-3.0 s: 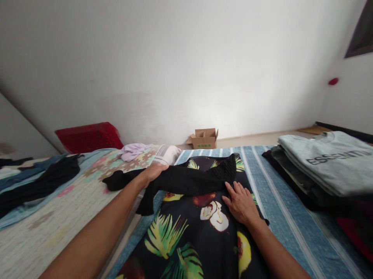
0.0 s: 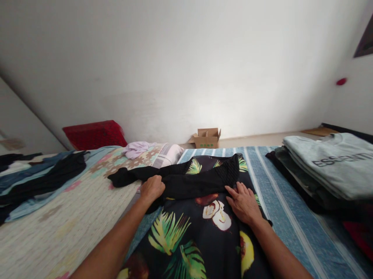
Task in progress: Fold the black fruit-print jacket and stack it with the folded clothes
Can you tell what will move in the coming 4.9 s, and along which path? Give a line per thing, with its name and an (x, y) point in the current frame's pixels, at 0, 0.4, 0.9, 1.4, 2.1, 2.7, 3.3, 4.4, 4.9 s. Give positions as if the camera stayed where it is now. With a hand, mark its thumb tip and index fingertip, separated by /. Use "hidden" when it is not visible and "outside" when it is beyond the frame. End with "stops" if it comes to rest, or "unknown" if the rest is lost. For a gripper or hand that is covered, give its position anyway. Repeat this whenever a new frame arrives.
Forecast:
black fruit-print jacket: (197, 213) (197, 213) (199, 204) (206, 216) (207, 221) (211, 215) (211, 213) (213, 214) (213, 217)
left hand: (160, 183)/(162, 185) (181, 168)/(181, 172) (227, 221)/(224, 227) (243, 259)/(235, 257) outside (218, 232)/(209, 215) (219, 171)/(215, 171) (222, 168)/(224, 167) (225, 178)/(230, 175)

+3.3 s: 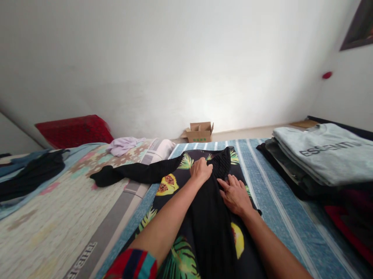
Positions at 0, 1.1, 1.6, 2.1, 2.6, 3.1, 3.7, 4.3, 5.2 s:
black fruit-print jacket: (203, 208) (205, 208) (204, 211) (203, 215) (206, 215) (204, 224) (197, 220) (197, 219) (198, 214)
left hand: (211, 166)/(206, 166) (214, 162)/(215, 162) (217, 173)/(222, 169) (217, 181)/(215, 177) (216, 177)/(216, 174) (212, 190)/(214, 185) outside/(230, 259) (234, 275)/(226, 263) (233, 249)/(225, 251)
right hand: (221, 190)/(218, 179) (215, 192)/(219, 179) (215, 196)/(220, 181) (214, 197)/(220, 181) (214, 193)/(220, 180) (214, 201)/(222, 184) (220, 204)/(224, 191) (226, 202)/(223, 192) (226, 202)/(223, 191)

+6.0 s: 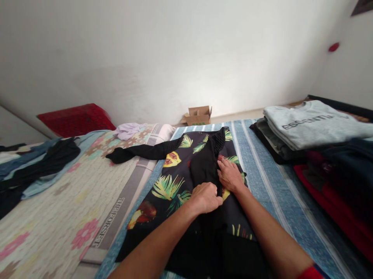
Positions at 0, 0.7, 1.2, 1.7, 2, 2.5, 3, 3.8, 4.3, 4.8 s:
black fruit-print jacket: (194, 180) (192, 178) (191, 172) (203, 175) (204, 174) (202, 174) (201, 176) (196, 172) (195, 180) (195, 180)
left hand: (219, 200)/(216, 203) (215, 196)/(214, 198) (216, 176)/(218, 178) (210, 137)/(207, 135) (212, 130)/(209, 131) (215, 132)/(212, 134) (216, 141)/(218, 141) (222, 189)/(215, 187) (220, 234)/(220, 219) (207, 209)/(214, 203)
right hand: (218, 170)/(217, 162) (218, 170)/(216, 161) (217, 172)/(216, 161) (215, 169)/(214, 160) (213, 168)/(214, 159) (214, 163)/(213, 164) (219, 171)/(215, 174) (217, 169)/(218, 176) (218, 169)/(219, 178) (217, 165)/(218, 176)

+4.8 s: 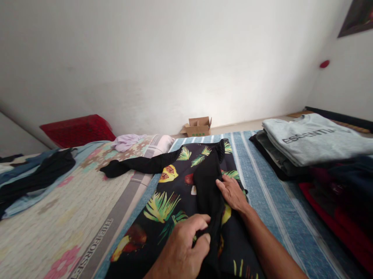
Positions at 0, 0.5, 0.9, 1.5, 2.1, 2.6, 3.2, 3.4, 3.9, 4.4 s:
black fruit-print jacket: (194, 200) (195, 201) (194, 200) (203, 203) (202, 208) (192, 203) (192, 209) (190, 206) (192, 205) (195, 199)
left hand: (205, 238)/(214, 230) (228, 243)/(230, 246) (237, 226)/(227, 203) (221, 172)/(220, 165) (222, 173)/(220, 164) (230, 194)/(221, 180) (241, 238)/(223, 204) (216, 233)/(209, 208) (146, 230)/(147, 221) (146, 178)/(146, 179)
right hand: (217, 182)/(218, 193) (223, 186)/(221, 191) (227, 190)/(219, 171) (225, 189)/(217, 180) (221, 189)/(219, 185) (221, 188)/(219, 188) (220, 188)/(221, 186) (220, 189)/(221, 187) (217, 191)/(220, 182) (213, 204)/(217, 188)

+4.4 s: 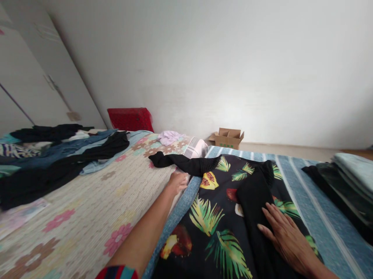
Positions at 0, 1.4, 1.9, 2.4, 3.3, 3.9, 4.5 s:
black fruit-print jacket: (233, 213) (231, 205) (230, 209) (237, 211) (262, 231) (264, 234) (265, 242)
left hand: (190, 173)/(188, 175) (206, 160)/(205, 162) (212, 180)/(213, 172) unknown
right hand: (259, 228)/(261, 211) (206, 163)/(207, 156) (202, 165)/(202, 162) (232, 142)/(230, 140) (286, 165)/(287, 162) (285, 166)/(286, 163) (290, 170)/(290, 166)

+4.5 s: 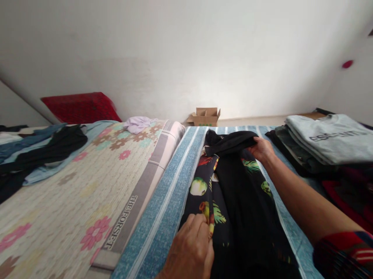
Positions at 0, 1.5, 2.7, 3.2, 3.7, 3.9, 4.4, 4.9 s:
black fruit-print jacket: (232, 198) (233, 197) (226, 190) (232, 192) stops
left hand: (206, 240)/(214, 239) (212, 200)/(215, 204) (218, 184)/(213, 171) (219, 186)/(215, 173) (218, 196)/(219, 187) (220, 199)/(220, 191) (215, 196)/(215, 193) (218, 193)/(220, 195)
right hand: (252, 138)/(252, 134) (259, 143)/(259, 141) (236, 195)/(230, 189) (250, 183)/(244, 179) (249, 180)/(246, 179) (242, 179)/(246, 179) (246, 180)/(244, 181) (240, 176)/(238, 179)

